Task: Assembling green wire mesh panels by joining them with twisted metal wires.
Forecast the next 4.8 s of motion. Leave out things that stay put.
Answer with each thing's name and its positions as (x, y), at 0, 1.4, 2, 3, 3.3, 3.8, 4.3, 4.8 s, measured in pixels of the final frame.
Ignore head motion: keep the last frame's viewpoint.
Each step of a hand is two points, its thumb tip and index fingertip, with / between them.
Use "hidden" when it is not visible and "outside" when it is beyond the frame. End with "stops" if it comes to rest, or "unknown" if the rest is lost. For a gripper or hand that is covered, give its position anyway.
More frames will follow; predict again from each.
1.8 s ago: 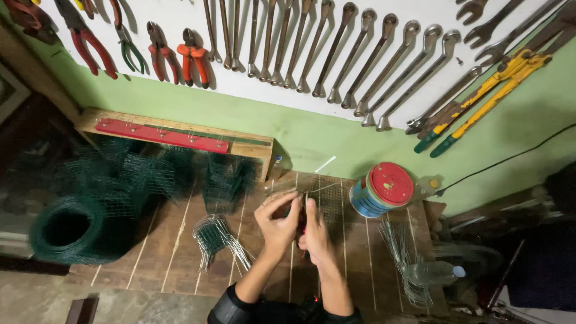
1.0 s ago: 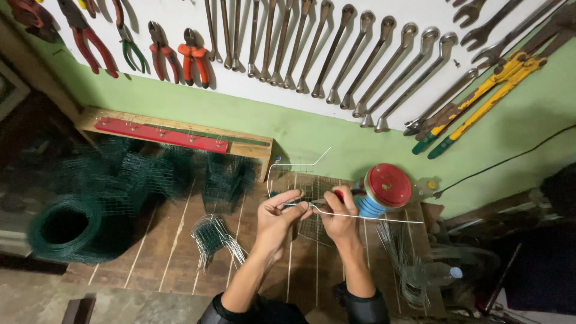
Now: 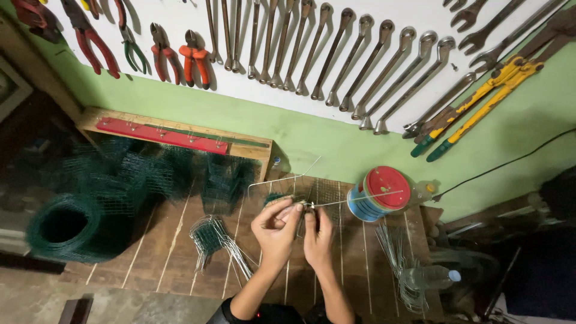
bent wire frame with green mesh panel: (283, 191) (291, 196) (284, 181) (312, 189) (320, 185) (341, 198) (339, 201) (333, 200)
small red-handled pliers: (311, 214) (313, 214) (313, 209) (342, 213) (345, 224) (361, 233) (359, 234) (350, 233)
left hand: (296, 210)/(291, 199) (303, 213)/(298, 209) (299, 203)/(294, 191) (327, 213)/(322, 201) (333, 209)/(322, 188) (345, 226)/(346, 197) (343, 229)/(340, 199) (338, 221)/(334, 202)
right hand: (309, 212)/(305, 207) (313, 209)/(310, 209) (311, 206)/(311, 201) (333, 214)/(340, 214) (336, 225)/(338, 215) (362, 218)/(352, 218) (359, 219)/(349, 216) (350, 220)/(342, 219)

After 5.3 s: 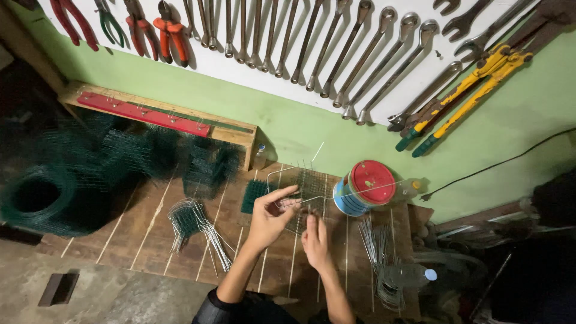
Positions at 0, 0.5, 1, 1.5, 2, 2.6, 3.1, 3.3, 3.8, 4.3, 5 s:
bent wire frame with green mesh panel: (295, 183) (292, 183) (281, 174) (274, 169) (268, 169) (255, 166) (262, 167) (260, 167) (261, 166) (261, 172) (256, 163)
small red-handled pliers: (311, 217) (302, 214) (293, 203) (294, 184) (287, 187) (271, 184) (277, 186) (278, 186) (278, 185) (273, 192) (276, 194)
left hand: (296, 207)/(297, 187) (294, 206)/(295, 188) (282, 195)/(281, 177) (270, 191)/(274, 170) (265, 194)/(270, 173) (259, 192)/(259, 171) (265, 195)/(265, 175) (264, 196)/(264, 174) (264, 192)/(263, 173) (260, 190)/(260, 177) (260, 188)/(257, 169)
right hand: (311, 218)/(305, 213) (304, 213)/(301, 207) (290, 198)/(288, 196) (280, 191)/(289, 180) (276, 192)/(284, 185) (264, 188)/(269, 178) (267, 190)/(275, 182) (268, 190)/(276, 183) (273, 187)/(278, 182) (269, 188)/(269, 187) (273, 193)/(276, 190)

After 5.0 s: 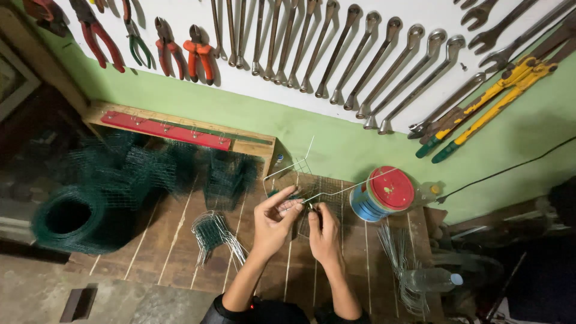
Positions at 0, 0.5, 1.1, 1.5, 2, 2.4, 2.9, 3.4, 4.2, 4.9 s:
bent wire frame with green mesh panel: (293, 182) (292, 185) (300, 198) (308, 191) (322, 189) (330, 194) (333, 199) (332, 201) (336, 202) (332, 206)
small red-handled pliers: (314, 212) (324, 215) (341, 204) (326, 209) (335, 214) (345, 217) (345, 224) (348, 224) (329, 230) (326, 230)
left hand: (299, 207)/(294, 188) (296, 208)/(286, 184) (283, 205)/(280, 193) (290, 204)/(286, 193) (304, 212)/(299, 190) (315, 216)/(310, 198) (320, 217)/(316, 209) (317, 223)/(319, 210) (328, 222)/(326, 209) (324, 221)/(327, 210)
right hand: (312, 211)/(313, 208) (316, 209)/(312, 207) (331, 194)/(326, 191) (315, 205)/(313, 214) (321, 207)/(322, 215) (331, 210)/(331, 218) (333, 216)/(335, 225) (338, 218)/(335, 226) (332, 226)/(323, 225) (332, 221)/(319, 227)

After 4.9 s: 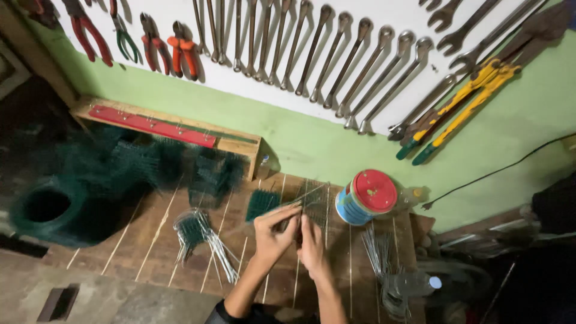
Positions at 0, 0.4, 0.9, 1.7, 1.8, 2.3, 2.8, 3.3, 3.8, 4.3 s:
bent wire frame with green mesh panel: (301, 202) (307, 195) (309, 195) (309, 199) (307, 198) (312, 193) (308, 196) (291, 189) (288, 183) (288, 181)
small red-handled pliers: (301, 229) (313, 213) (313, 211) (309, 220) (308, 221) (318, 217) (316, 216) (300, 219) (305, 209) (302, 208)
left hand: (294, 216)/(296, 206) (295, 218)/(296, 200) (296, 215)/(297, 200) (299, 214)/(300, 206) (298, 213)/(299, 204) (300, 215)/(299, 197) (296, 216)/(298, 199) (278, 207)/(278, 189) (262, 207)/(268, 188) (262, 204)/(263, 188)
right hand: (306, 219)/(295, 225) (306, 218)/(311, 208) (305, 218)/(312, 204) (309, 218)/(304, 214) (308, 218)/(304, 219) (311, 218)/(317, 214) (304, 219)/(315, 213) (287, 217)/(298, 210) (297, 197)/(291, 207) (293, 196)/(287, 203)

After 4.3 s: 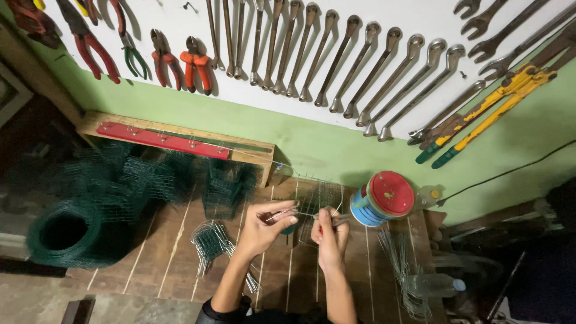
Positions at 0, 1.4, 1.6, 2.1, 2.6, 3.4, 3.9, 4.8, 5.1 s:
bent wire frame with green mesh panel: (318, 195) (318, 204) (319, 206) (316, 207) (312, 208) (321, 201) (318, 199) (336, 205) (334, 204)
small red-handled pliers: (335, 222) (335, 232) (333, 235) (329, 238) (325, 240) (337, 225) (335, 227) (355, 230) (350, 234)
left hand: (293, 220)/(293, 203) (298, 228)/(296, 207) (298, 228)/(293, 210) (294, 226)/(289, 211) (290, 227)/(286, 214) (311, 228)/(306, 206) (313, 219)/(308, 209) (332, 227)/(318, 204) (327, 223)/(318, 207)
right hand: (324, 211)/(319, 218) (326, 220)/(321, 232) (324, 222)/(321, 233) (319, 225)/(315, 236) (316, 228)/(315, 243) (329, 216)/(326, 230) (325, 217)/(325, 228) (345, 221)/(342, 230) (338, 231)/(334, 221)

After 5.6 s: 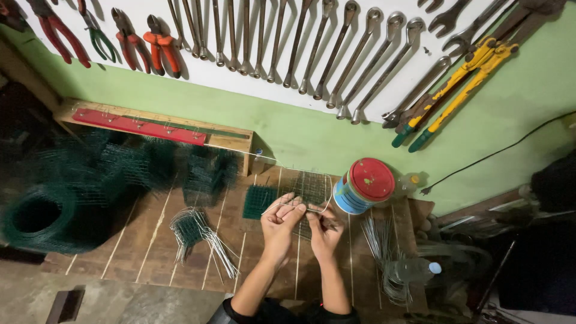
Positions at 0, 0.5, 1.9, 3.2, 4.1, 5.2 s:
bent wire frame with green mesh panel: (306, 188) (309, 193) (313, 193) (295, 209) (282, 181) (278, 182)
small red-handled pliers: (322, 220) (327, 223) (335, 224) (343, 214) (306, 213) (297, 217)
left hand: (300, 208)/(293, 194) (307, 210)/(298, 197) (304, 215)/(294, 195) (284, 199)/(288, 189) (268, 203)/(267, 185) (256, 198)/(254, 185)
right hand: (309, 213)/(311, 208) (316, 210)/(316, 211) (323, 211)/(322, 219) (331, 208)/(325, 206) (305, 196)/(297, 199) (291, 199)/(287, 203)

